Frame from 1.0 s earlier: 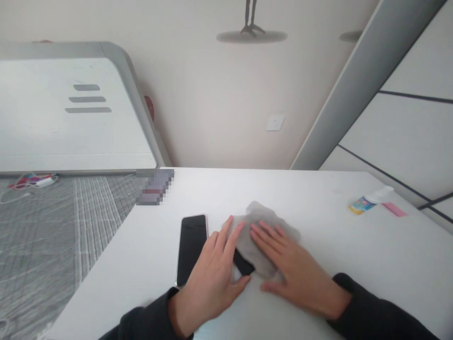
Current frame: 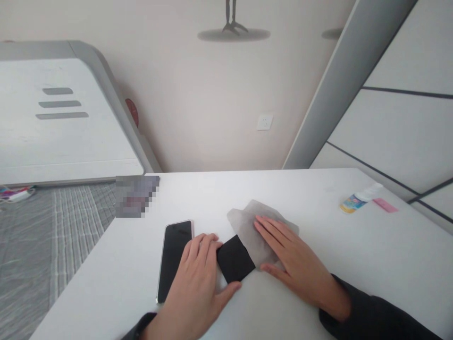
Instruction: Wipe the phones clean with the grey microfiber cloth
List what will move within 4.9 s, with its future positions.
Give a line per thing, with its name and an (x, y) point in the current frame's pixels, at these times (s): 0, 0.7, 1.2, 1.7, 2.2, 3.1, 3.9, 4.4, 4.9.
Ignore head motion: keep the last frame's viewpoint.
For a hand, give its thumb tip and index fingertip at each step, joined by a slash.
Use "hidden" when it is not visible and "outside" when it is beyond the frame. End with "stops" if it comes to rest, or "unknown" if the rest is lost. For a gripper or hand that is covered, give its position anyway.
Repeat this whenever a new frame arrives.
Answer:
grey microfiber cloth: (262, 230) (259, 231) (262, 240) (246, 265) (257, 241) (258, 234) (257, 236) (238, 268) (243, 255)
white-backed smartphone: (238, 257) (251, 256) (250, 259) (251, 251) (246, 267) (244, 265) (246, 261) (252, 244) (253, 242)
left hand: (235, 281)/(224, 247) (232, 277)/(238, 278) (231, 278)/(243, 273) (235, 284)/(240, 284) (235, 281)/(243, 281) (236, 279)/(242, 280) (233, 277)/(239, 284) (228, 280)/(236, 286) (227, 283)/(234, 289)
right hand: (256, 266)/(253, 223) (249, 282)/(259, 221) (242, 294)/(249, 232) (243, 321)/(234, 250) (245, 307)/(244, 237) (253, 323)/(241, 240) (244, 237)/(242, 245) (241, 249)/(232, 252) unknown

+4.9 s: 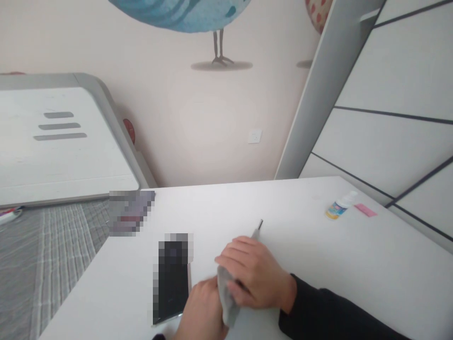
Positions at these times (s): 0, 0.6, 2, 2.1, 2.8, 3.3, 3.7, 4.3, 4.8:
grey microfiber cloth: (236, 266) (242, 246) (237, 271) (240, 262) (258, 245) (258, 245) (252, 245) (274, 222) (243, 255)
white-backed smartphone: (248, 253) (242, 266) hidden hidden (251, 256) (253, 256) (254, 254) (263, 242) (263, 240)
left hand: (223, 299)/(231, 304) (239, 266)/(246, 274) (235, 266)/(246, 277) (239, 263)/(247, 273) (251, 266)/(258, 263) (248, 264)/(256, 263) (248, 262)/(256, 259) (250, 260)/(261, 246) (258, 265)/(255, 257)

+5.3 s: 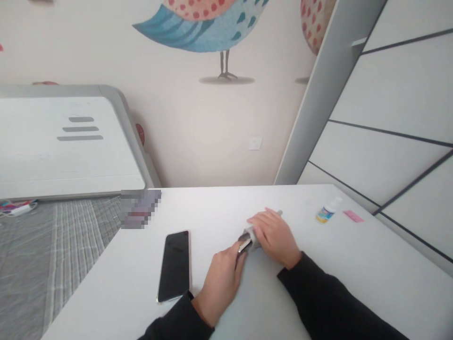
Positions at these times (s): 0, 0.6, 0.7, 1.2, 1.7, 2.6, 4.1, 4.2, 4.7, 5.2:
grey microfiber cloth: (255, 234) (250, 236) (242, 243) (255, 227) (252, 236) (254, 247) (236, 231) (261, 216) (258, 222) (254, 230)
white-backed smartphone: (248, 243) (239, 247) (248, 240) (246, 242) (241, 248) (242, 250) hidden hidden hidden (248, 233)
left hand: (240, 255)/(249, 256) (239, 250)/(245, 252) (238, 251)/(244, 255) (239, 252)/(245, 250) (240, 252)/(246, 254) (247, 247)/(254, 241) unknown
right hand: (253, 229)/(243, 229) (249, 232)/(234, 221) (245, 237)/(230, 224) (248, 226)/(239, 216) (248, 229)/(236, 221) (266, 226)/(235, 227) (229, 227)/(235, 230) (227, 229)/(229, 230) unknown

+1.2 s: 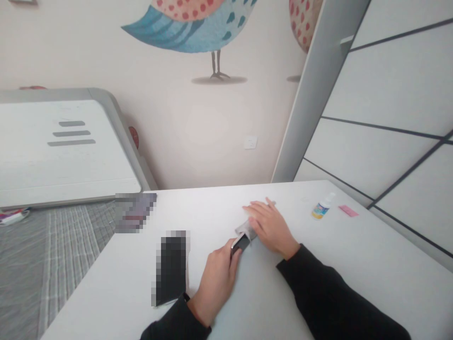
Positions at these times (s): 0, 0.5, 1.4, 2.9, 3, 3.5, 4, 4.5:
grey microfiber cloth: (251, 227) (248, 236) (249, 247) (232, 232) (257, 215) (254, 222) (250, 229) (238, 230)
white-backed smartphone: (243, 242) (237, 248) (237, 250) hidden hidden hidden (244, 233) (227, 232)
left hand: (235, 252)/(242, 250) (236, 252)/(243, 254) (242, 247)/(249, 241) unknown
right hand: (244, 226)/(234, 217) (243, 229)/(232, 221) (260, 225)/(230, 228) (224, 228)/(230, 230) (223, 229)/(225, 230) unknown

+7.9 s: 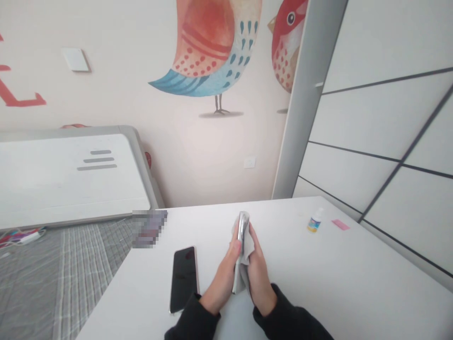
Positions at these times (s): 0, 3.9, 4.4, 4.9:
grey microfiber cloth: (246, 253) (285, 298) (292, 283) (252, 247)
white-backed smartphone: (239, 247) (231, 260) (242, 276) (218, 263)
left hand: (240, 240)/(243, 227) (241, 253)/(222, 227) (257, 275)/(240, 244) (186, 292)/(172, 267)
right hand: (246, 232)/(244, 218) (257, 289)/(250, 280) (289, 253)/(279, 247) (267, 243)/(262, 233)

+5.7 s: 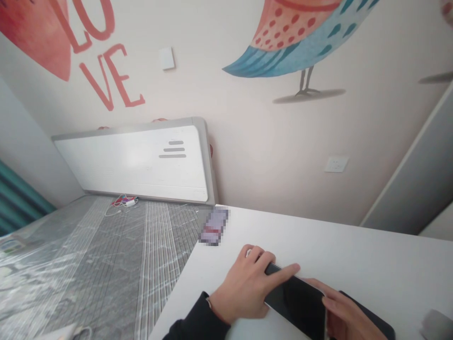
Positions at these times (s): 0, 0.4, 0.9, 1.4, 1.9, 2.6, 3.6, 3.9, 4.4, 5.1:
black smartphone in clear case: (294, 300) (290, 307) (289, 307) (292, 317) (292, 319) (290, 318) (293, 316) (289, 307) (288, 275) (293, 278)
left hand: (271, 299)/(297, 265) (262, 301)/(297, 275) (261, 298)/(296, 273) (260, 304)/(299, 281) (258, 303)/(298, 281) (258, 302)/(296, 281) (262, 301)/(302, 283) (258, 295)/(293, 269) (256, 273)/(279, 242) (260, 278)/(283, 244)
right hand: (317, 292)/(296, 283) (315, 315)/(286, 284) (319, 325)/(280, 288) (313, 320)/(280, 300) (307, 320)/(279, 303) (314, 328)/(285, 304) (311, 323)/(290, 309) (319, 309)/(290, 295) (309, 300)/(292, 264) (315, 309)/(298, 274)

